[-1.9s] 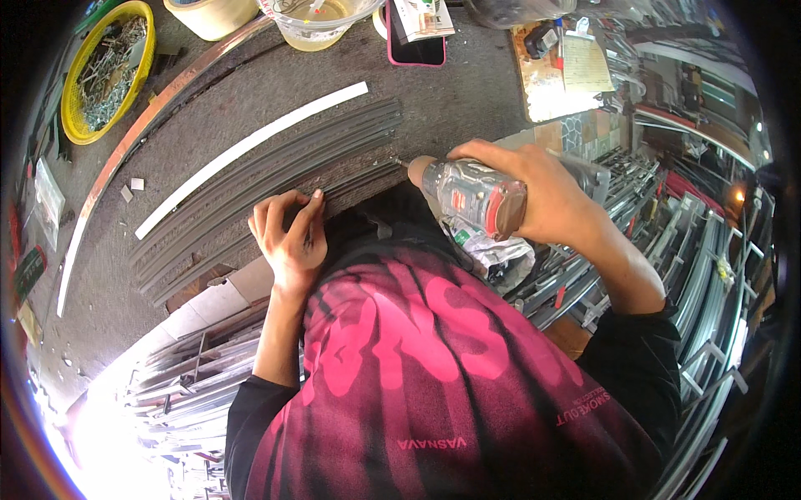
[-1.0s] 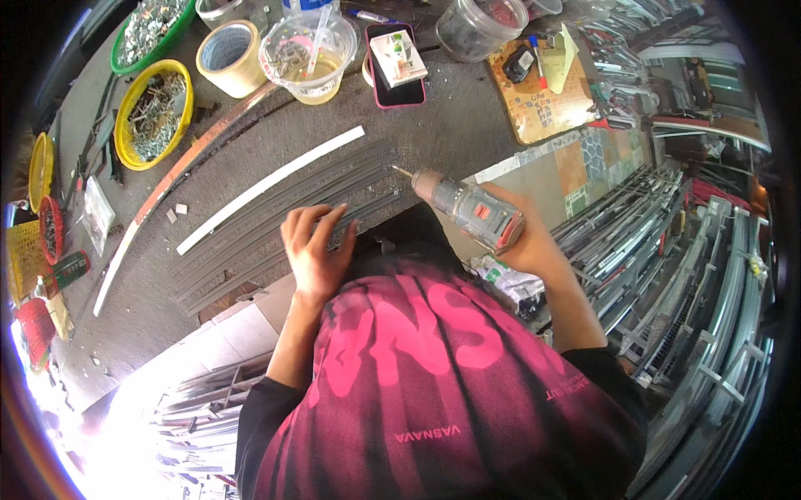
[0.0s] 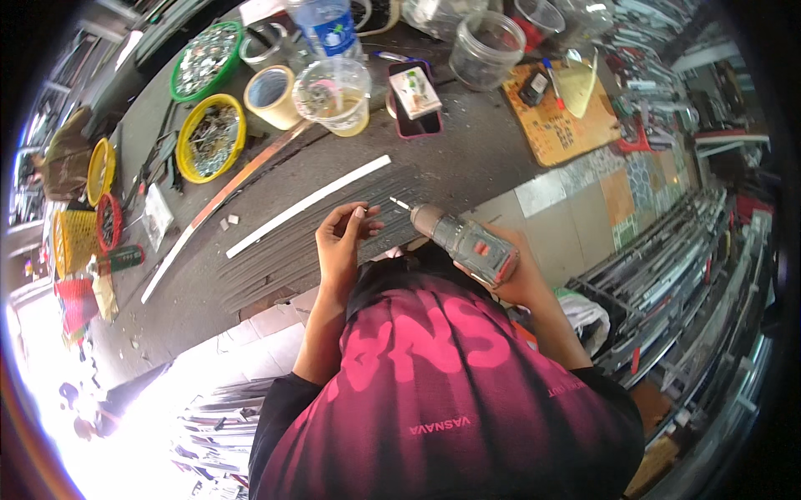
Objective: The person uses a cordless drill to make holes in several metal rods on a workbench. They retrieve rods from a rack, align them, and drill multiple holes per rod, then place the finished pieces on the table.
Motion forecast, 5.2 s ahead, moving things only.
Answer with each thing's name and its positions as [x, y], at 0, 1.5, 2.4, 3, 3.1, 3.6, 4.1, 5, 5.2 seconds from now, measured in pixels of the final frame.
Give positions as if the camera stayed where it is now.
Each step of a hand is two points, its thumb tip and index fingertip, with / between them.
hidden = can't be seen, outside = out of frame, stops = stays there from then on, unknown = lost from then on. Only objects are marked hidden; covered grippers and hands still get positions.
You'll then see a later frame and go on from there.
grey and red cordless drill: [469, 245] [446, 246] [268, 284] [255, 284] [253, 285] [259, 280] [251, 283] [233, 284] [233, 282]
left hand: [360, 210]/[364, 203] [331, 246]/[341, 230] [264, 283]/[239, 260] [269, 286]/[244, 263] stops
right hand: [461, 269]/[467, 243] [445, 275]/[444, 262] [273, 314]/[269, 292] [256, 310]/[262, 291] [254, 309]/[261, 292] [263, 304]/[265, 288] [256, 307]/[256, 289] [239, 311]/[235, 283] [237, 314]/[235, 279]

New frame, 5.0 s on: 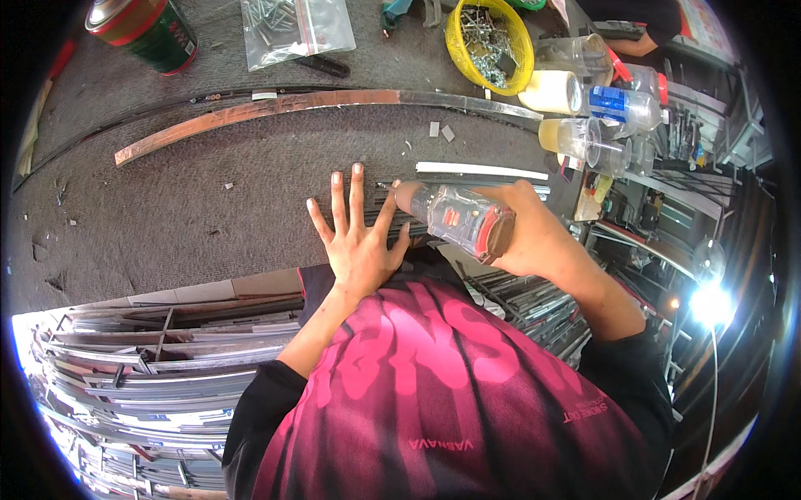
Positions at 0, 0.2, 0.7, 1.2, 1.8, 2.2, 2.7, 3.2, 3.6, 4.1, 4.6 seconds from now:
grey and red cordless drill: [458, 217] [458, 216] [453, 227] [446, 226] [448, 219] [436, 230] [472, 240] [456, 248] [469, 270] [470, 272] [468, 279]
left hand: [403, 228]/[397, 192] [403, 229]/[397, 194] [402, 238]/[396, 200] [400, 235]/[394, 208] [403, 234]/[393, 204] [395, 233]/[393, 196] [362, 194]/[360, 172] [357, 180]/[360, 174] [365, 226]/[359, 219] [357, 232]/[356, 220] [365, 244]/[365, 237]
right hand: [467, 255]/[469, 220] [464, 258]/[470, 215] [457, 270]/[469, 219] [464, 242]/[449, 183] [457, 259]/[441, 196] [452, 267]/[454, 216] [471, 268]/[477, 235] [448, 279]/[455, 245] [471, 298]/[477, 274] [475, 297]/[464, 265] [476, 303]/[467, 274]

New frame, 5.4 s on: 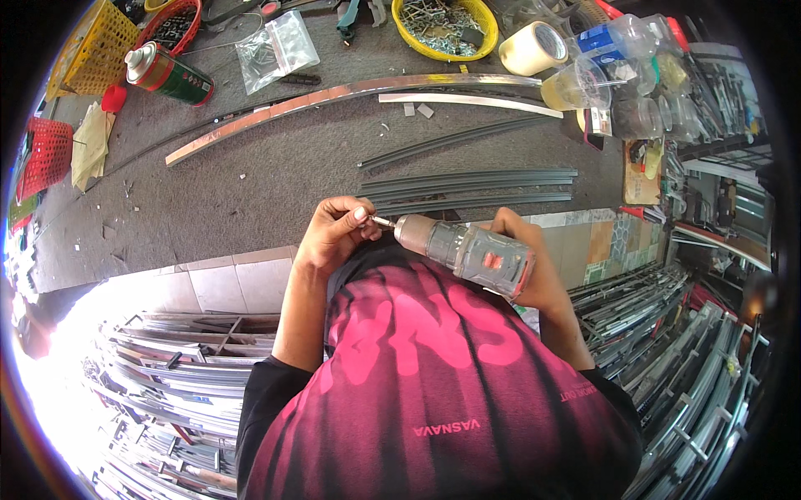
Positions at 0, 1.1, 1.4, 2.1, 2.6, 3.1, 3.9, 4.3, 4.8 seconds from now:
grey and red cordless drill: [472, 252] [444, 216] stops
left hand: [360, 211]/[364, 217] [387, 217]/[387, 183] [389, 217]/[388, 184] [389, 218]/[389, 186] [391, 219]/[389, 186] [391, 218]/[390, 185] [389, 218]/[389, 186] stops
right hand: [469, 272]/[493, 242] [448, 243]/[437, 197] [447, 241]/[437, 196] [444, 235]/[437, 198] [445, 237]/[437, 193] [448, 238]/[438, 192] [450, 237]/[438, 190] [452, 234]/[443, 194] [454, 241]/[442, 197]

